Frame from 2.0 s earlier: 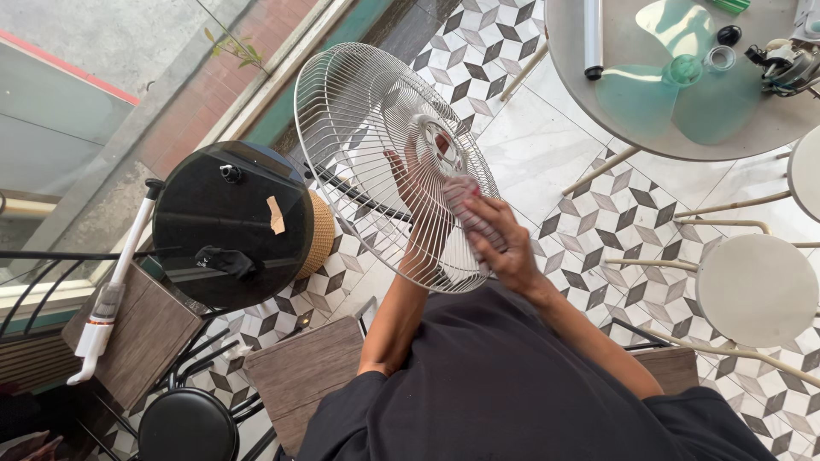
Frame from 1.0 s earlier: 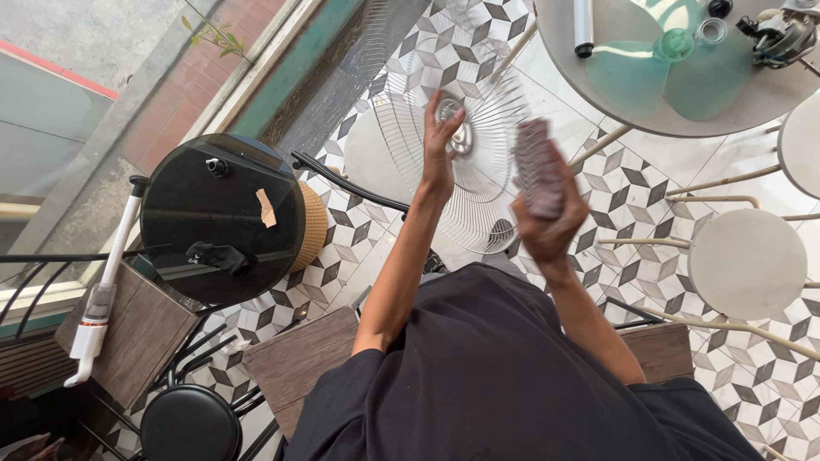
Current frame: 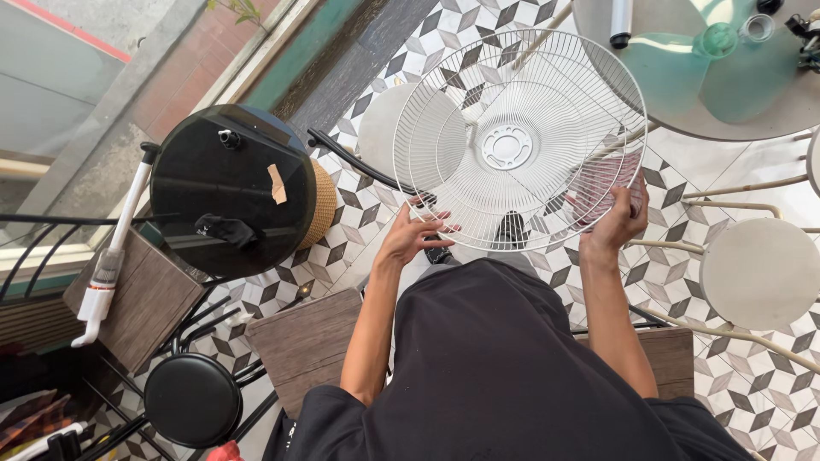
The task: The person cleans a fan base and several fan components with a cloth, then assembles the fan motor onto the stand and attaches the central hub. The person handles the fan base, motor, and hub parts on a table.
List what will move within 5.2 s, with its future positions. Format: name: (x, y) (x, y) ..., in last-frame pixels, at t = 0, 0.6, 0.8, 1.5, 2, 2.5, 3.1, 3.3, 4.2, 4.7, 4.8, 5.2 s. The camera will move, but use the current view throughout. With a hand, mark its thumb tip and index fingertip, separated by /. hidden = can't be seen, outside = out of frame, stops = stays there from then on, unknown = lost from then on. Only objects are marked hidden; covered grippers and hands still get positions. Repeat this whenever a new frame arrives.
white wire fan grille: (512, 145) (484, 115) (477, 91) (483, 52) (479, 55) (467, 62) (464, 87) (462, 91) (428, 112) (415, 122) stops
pink striped cloth: (602, 188) (601, 145) (642, 100) outside outside outside stops
left hand: (433, 221)/(421, 197) (431, 208)/(410, 180) (439, 190)/(412, 166) (480, 151)/(445, 141) (486, 148)/(450, 145) (472, 153)/(437, 143) (469, 170)/(430, 162) (467, 178)/(429, 167) (444, 185)/(423, 184) (434, 184)/(421, 190) (435, 183)/(423, 192) (436, 182)/(422, 198)
right hand: (615, 191)/(630, 165) (612, 131)/(619, 119) (670, 92)/(657, 86) outside outside (554, 7)/(548, 2) (552, 51)/(541, 43) (550, 52)/(540, 45) (491, 68)/(482, 59) (471, 77)/(460, 70) stops

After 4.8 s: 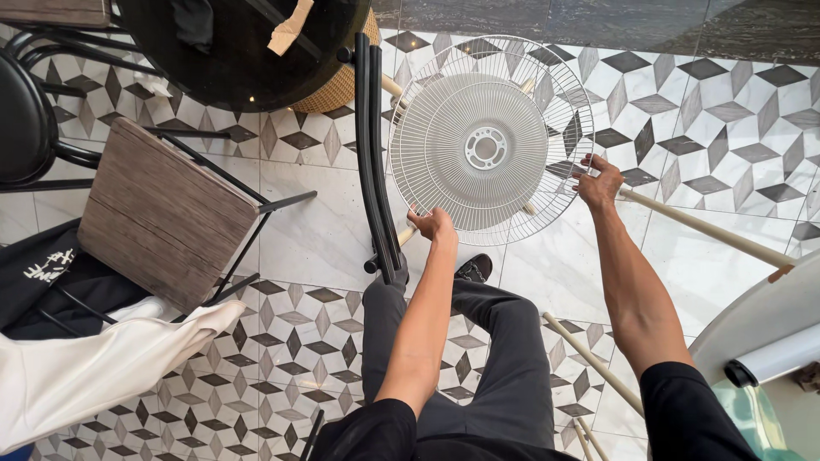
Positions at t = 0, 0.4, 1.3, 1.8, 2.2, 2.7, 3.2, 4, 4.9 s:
pink striped cloth: (808, 376) (808, 376) (808, 376) (808, 376) (808, 376) (808, 376) outside outside outside
left hand: (434, 216)/(415, 207) (435, 217)/(409, 211) (498, 297)/(528, 234) (538, 413)/(606, 356) (698, 428)/outside outside outside outside outside
right hand: (581, 176)/(582, 155) (579, 171)/(581, 150) (563, 328)/(627, 289) outside outside outside outside outside outside

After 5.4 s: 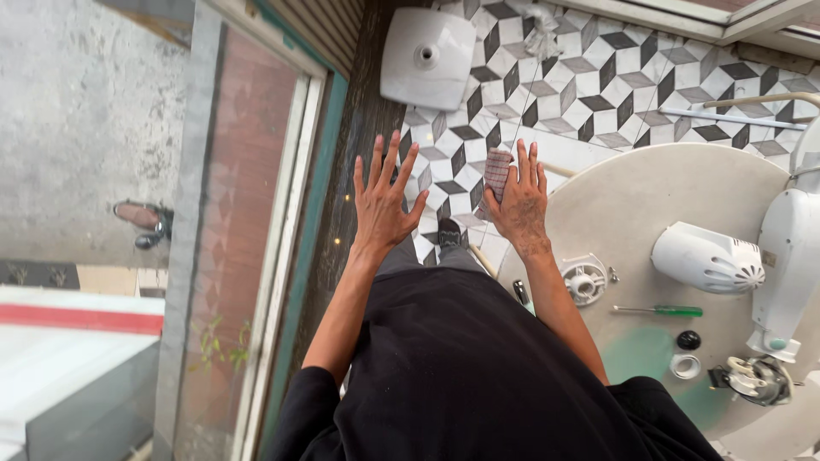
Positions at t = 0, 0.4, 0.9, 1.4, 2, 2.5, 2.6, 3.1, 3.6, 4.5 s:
pink striped cloth: (496, 174) (451, 115) (433, 32) (445, 12) (444, 29) (455, 36) (463, 28) (419, 20) (410, 21) (415, 71)
left hand: (425, 191)/(416, 145) (392, 114)/(384, 58) (384, 34)/outside (391, 19)/outside (407, 60)/(405, 29) (413, 56)/(412, 34) (412, 57)/(412, 35) (412, 61)/(410, 36) (416, 46)/(416, 28) (410, 74)/(419, 64)
right hand: (487, 191)/(508, 168) (442, 130)/(464, 113) (424, 49)/(448, 22) (441, 31)/(456, 11) (444, 42)/(448, 23) (445, 48)/(452, 33) (447, 38)/(454, 24) (422, 34)/(419, 22) (420, 28)/(420, 17) (437, 41)/(437, 27)

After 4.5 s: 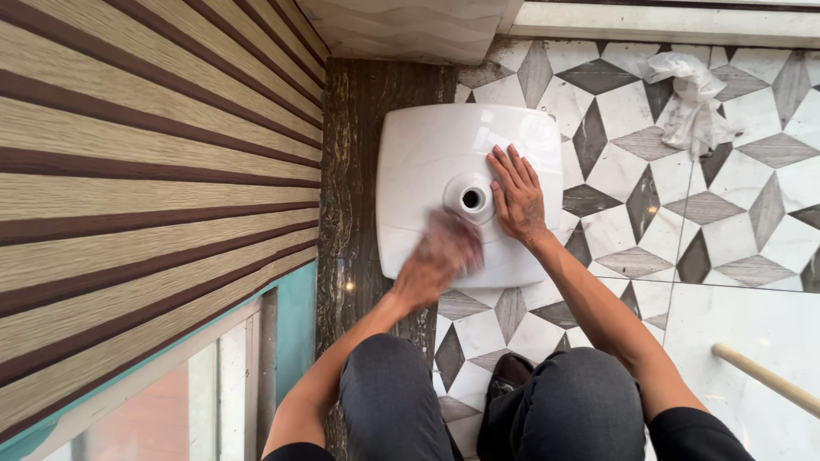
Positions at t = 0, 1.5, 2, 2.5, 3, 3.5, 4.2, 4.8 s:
pink striped cloth: (454, 243) (521, 213) (507, 169) (516, 128) (529, 218) (517, 160) (524, 260) hidden
left hand: (444, 250)/(461, 232) (439, 222)/(430, 185) (438, 219)/(431, 183) (437, 219)/(430, 184) (437, 218)/(431, 184) (436, 216)/(431, 182) (460, 242)/(436, 202) unknown
right hand: (496, 183)/(492, 155) (492, 234)/(528, 202) (503, 178)/(517, 142) (482, 137)/(496, 104) (512, 222)/(521, 191) (488, 189)/(505, 147) (527, 245)/(522, 228) unknown

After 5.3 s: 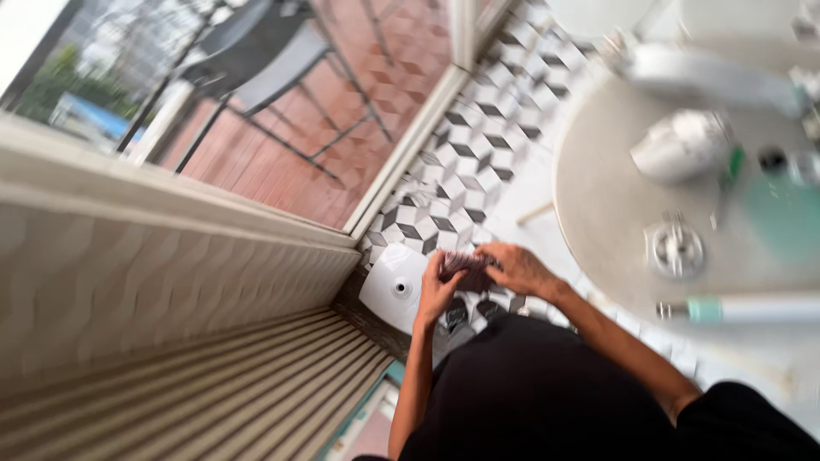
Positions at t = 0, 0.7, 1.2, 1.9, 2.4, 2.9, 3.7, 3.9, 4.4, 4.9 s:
pink striped cloth: (466, 270) (540, 312) (619, 301) (611, 237) (610, 215) (660, 231) (727, 239) (799, 161) (746, 66) (766, 70)
white fan neck with motor: (737, 82) (737, 82) (737, 82) (737, 82) (737, 82) (737, 82) (737, 82) (737, 82) (731, 47) (748, 39)
left hand: (464, 270)/(454, 258) (543, 301)/(546, 286) (612, 284)/(629, 269) (617, 210)/(628, 208) (612, 197)/(626, 183) (666, 213)/(681, 198) (700, 112)/(718, 87) (687, 94)/(710, 58) (672, 92)/(692, 44) (681, 85)/(698, 49)
right hand: (484, 269)/(477, 254) (558, 322)/(568, 308) (644, 324)/(653, 311) (693, 317)/(712, 304) (693, 281)/(717, 270) (667, 232)/(670, 224) (743, 244)/(757, 242) (803, 167)/outside (720, 72)/(739, 45) (732, 70)/(760, 49)

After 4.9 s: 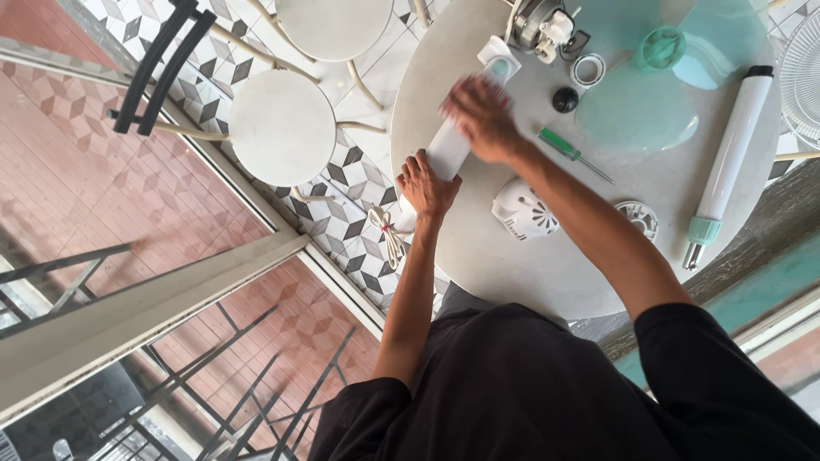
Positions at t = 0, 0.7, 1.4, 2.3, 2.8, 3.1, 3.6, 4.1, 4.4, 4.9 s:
pink striped cloth: (474, 100) (449, 139) (454, 110) (643, 204) (779, 96) (754, 85) (772, 151) (754, 179) (794, 184) (765, 200)
white fan neck with motor: (451, 143) (476, 105) (481, 103) (478, 106) (518, 128) (549, 191) (555, 230) (559, 232) (562, 224) (563, 221)
left hand: (457, 179)/(423, 152) (456, 176)/(423, 154) (455, 182)/(421, 146) (493, 97)/(483, 78) (518, 142)/(503, 107) (552, 184)/(548, 141) (546, 224)/(548, 185) (549, 231)/(545, 197) (552, 227)/(542, 194) (556, 224)/(543, 190)
right hand: (459, 128)/(447, 99) (451, 166)/(427, 143) (473, 130)/(457, 105) (663, 214)/(670, 190) (797, 132)/outside (749, 172)/(778, 94) (744, 223)/(788, 158) (709, 219)/(761, 171) (771, 239)/(816, 192) (724, 252)/(787, 226)

